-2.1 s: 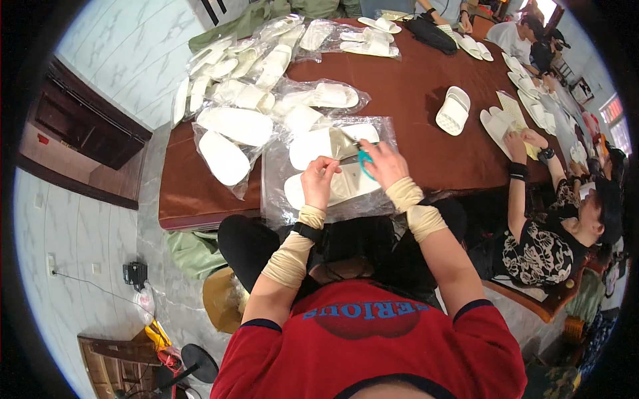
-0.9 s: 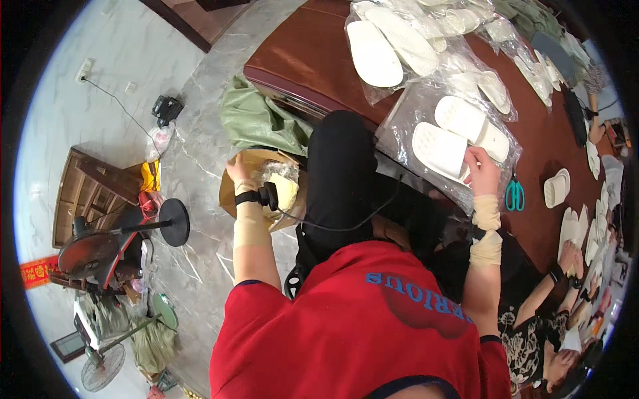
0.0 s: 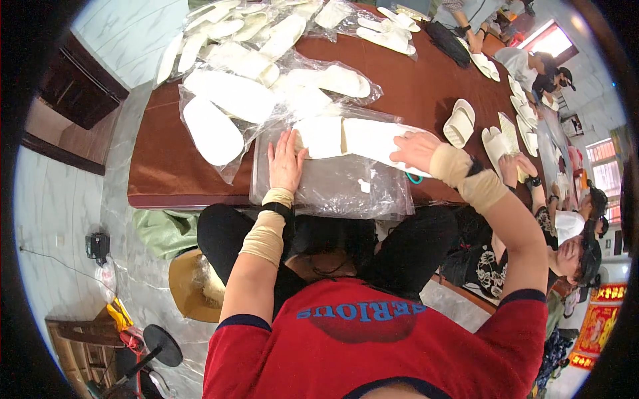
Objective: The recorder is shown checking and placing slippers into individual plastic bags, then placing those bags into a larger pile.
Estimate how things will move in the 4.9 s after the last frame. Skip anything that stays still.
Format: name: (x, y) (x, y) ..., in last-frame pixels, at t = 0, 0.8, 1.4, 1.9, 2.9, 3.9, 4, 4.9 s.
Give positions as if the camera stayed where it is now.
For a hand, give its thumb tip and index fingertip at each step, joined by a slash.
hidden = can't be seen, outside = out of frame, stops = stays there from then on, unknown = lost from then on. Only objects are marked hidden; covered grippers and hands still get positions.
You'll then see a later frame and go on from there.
white slipper: (384, 144) (449, 84) (440, 86) stops
white slipper: (321, 137) (448, 116) (454, 94) stops
white slipper: (332, 80) (332, 80) (332, 80) (409, 53) (333, 117) (338, 118) stops
white slipper: (305, 101) (305, 101) (305, 101) (393, 79) (333, 151) (340, 152) stops
clear plastic bag: (324, 88) (324, 88) (314, 91) (398, 61) (330, 139) (339, 139) stops
right hand: (404, 161)/(397, 159) (423, 90)/(426, 85) (346, 77)/(352, 75) (430, 30)/(429, 29) (386, 137)/(395, 132) (425, 125)/(413, 129) (420, 123)/(413, 131) (395, 127)/(380, 116)

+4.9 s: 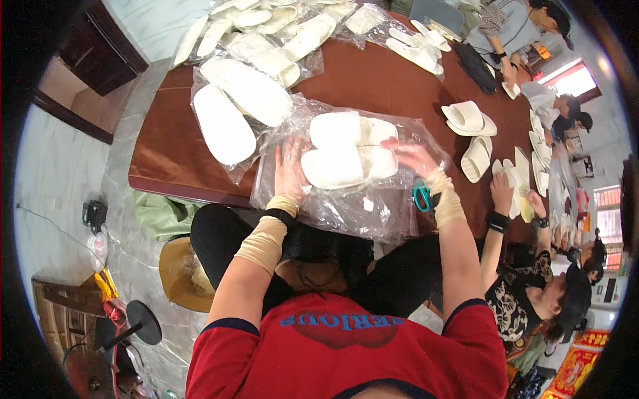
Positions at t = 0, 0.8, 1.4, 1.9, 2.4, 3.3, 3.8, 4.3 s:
white slipper: (352, 131) (353, 145) (348, 145) (357, 147) (455, 150) (342, 142) stops
white slipper: (348, 167) (349, 181) (341, 177) (350, 180) (438, 179) (337, 182) stops
clear plastic bag: (349, 152) (339, 162) (334, 157) (341, 160) (343, 162) (338, 163) stops
left hand: (318, 167)/(310, 142) (309, 165)/(300, 142) (319, 163)/(319, 141) (284, 144)/(288, 130) (292, 165)/(287, 137) (285, 160)/(282, 139) (349, 185)/(346, 179) (354, 172)/(352, 168)
right hand: (410, 149)/(397, 136) (368, 161)/(365, 155) (365, 165)/(368, 156) (351, 169)/(360, 155) (455, 164)/(456, 161) (364, 157)/(362, 154) (428, 181)/(433, 179) (424, 186)/(436, 179)

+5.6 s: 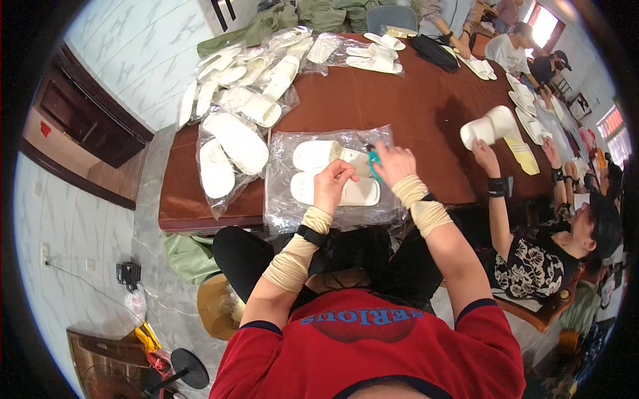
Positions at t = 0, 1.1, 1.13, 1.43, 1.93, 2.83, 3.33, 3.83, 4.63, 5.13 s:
teal-handled scissors: (373, 159) (398, 172) (398, 172) (398, 172) (398, 172) (398, 172) (398, 172) hidden hidden hidden
white slipper: (332, 158) (332, 158) (332, 158) (332, 158) (332, 158) (325, 156) (320, 156) (321, 165) (416, 92) (416, 92)
white slipper: (336, 190) (336, 190) (336, 190) (336, 190) (336, 190) (372, 172) (358, 157) (353, 164) (434, 108) (434, 108)
white slipper: (216, 169) (216, 169) (216, 169) (216, 169) (216, 169) (216, 169) (216, 169) (216, 169) (216, 169) (228, 93)
white slipper: (237, 143) (237, 143) (237, 143) (237, 143) (237, 143) (237, 143) (237, 143) (237, 143) (237, 143) (257, 77)
clear plastic bag: (229, 160) (229, 160) (229, 160) (229, 160) (229, 160) (229, 160) (229, 160) (229, 160) (229, 160) (248, 89)
left hand: (350, 170)/(351, 169) (194, 306)/(188, 309) (194, 303)/(187, 308) (192, 266)/(186, 262) (181, 212)/(182, 202) (307, 161)/(299, 148) (300, 166)/(296, 153) (298, 167)/(298, 152) (318, 183)/(314, 167) (315, 178)/(311, 162)
right hand: (377, 163)/(382, 149) (379, 131)/(380, 123) (376, 125)/(377, 118) (399, 46)/(409, 43) (340, 142)/(349, 143) (386, 187)/(376, 178) (371, 167)/(366, 166) (362, 173)/(352, 173) (306, 141)/(287, 125) (263, 83)/(266, 81)

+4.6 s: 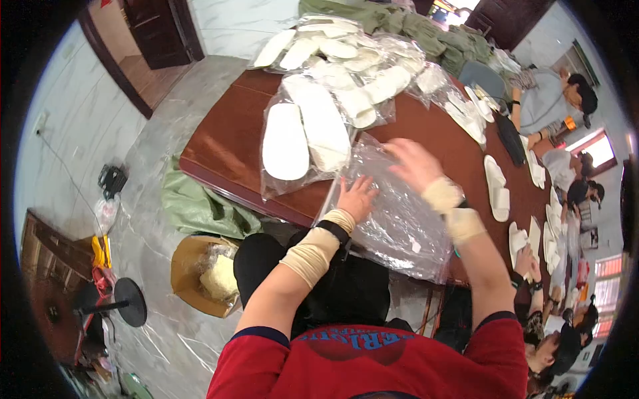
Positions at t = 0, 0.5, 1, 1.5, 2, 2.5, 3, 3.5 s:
white slipper: (285, 142) (336, 69) (374, 143) (375, 147) (420, 160) (422, 188) stops
white slipper: (321, 122) (372, 73) (393, 190) (391, 196) (410, 202) (397, 218) stops
clear plastic bag: (304, 137) (358, 79) (379, 175) (377, 178) (402, 182) (397, 195) stops
left hand: (370, 208)/(373, 190) (372, 204)/(375, 186) (355, 196)/(359, 185) (356, 202)/(362, 184) stops
right hand: (395, 171)/(388, 146) (394, 91)/(394, 89) (400, 256)/(386, 250) (401, 146)/(413, 131) (451, 153)/(452, 155) (461, 210)/(452, 206) (442, 213)/(438, 207) (418, 206)/(415, 205)

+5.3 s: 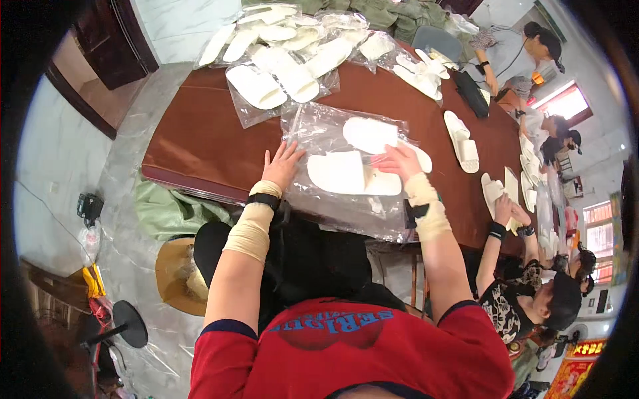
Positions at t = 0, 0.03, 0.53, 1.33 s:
left hand: (295, 169)/(301, 152) (294, 169)/(301, 152) (328, 162)/(335, 153) (372, 193)/(371, 184)
right hand: (387, 146)/(381, 148) (385, 147)/(379, 148) (392, 164)/(392, 154) (429, 213)/(434, 195)

